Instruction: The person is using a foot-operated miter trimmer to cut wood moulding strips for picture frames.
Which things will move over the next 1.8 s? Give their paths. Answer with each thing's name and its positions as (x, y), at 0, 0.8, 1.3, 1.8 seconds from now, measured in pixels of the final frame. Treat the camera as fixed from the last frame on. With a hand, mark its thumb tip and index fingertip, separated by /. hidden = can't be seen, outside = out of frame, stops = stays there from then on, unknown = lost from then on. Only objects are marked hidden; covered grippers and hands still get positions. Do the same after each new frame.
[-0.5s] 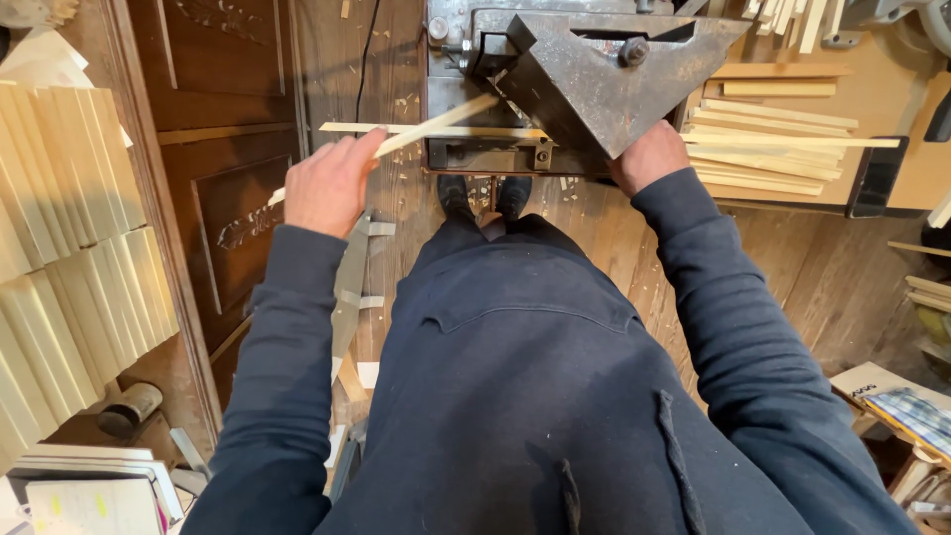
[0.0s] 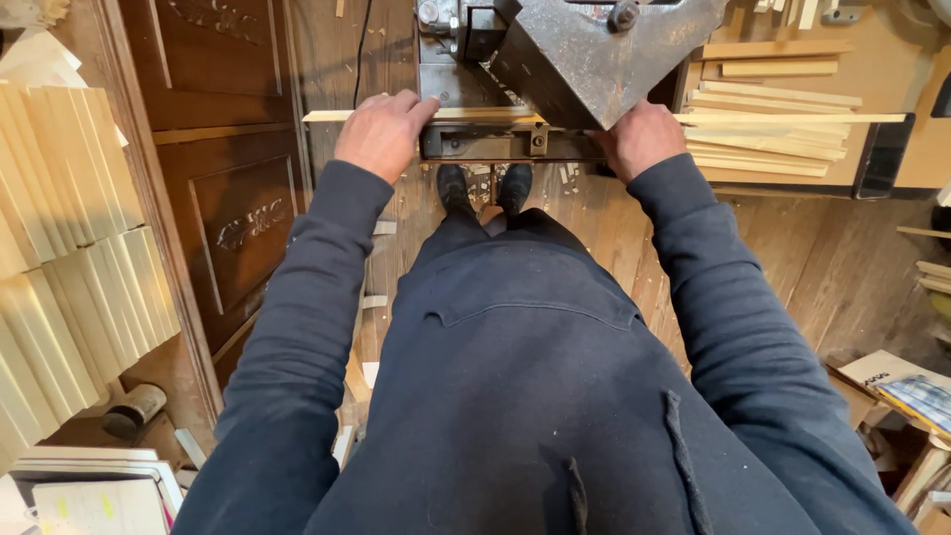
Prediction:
short mitered wood strip: (434, 113) (409, 117) (381, 127) (380, 133)
long thin wood strip: (687, 117) (644, 117) (560, 141) (551, 153)
left hand: (408, 122)/(430, 101) (369, 124)/(386, 111) (298, 147)/(281, 128) (266, 141)/(251, 123)
right hand: (589, 131)/(609, 111) (507, 170)/(498, 130) (471, 153)/(456, 121) (467, 161)/(453, 131)

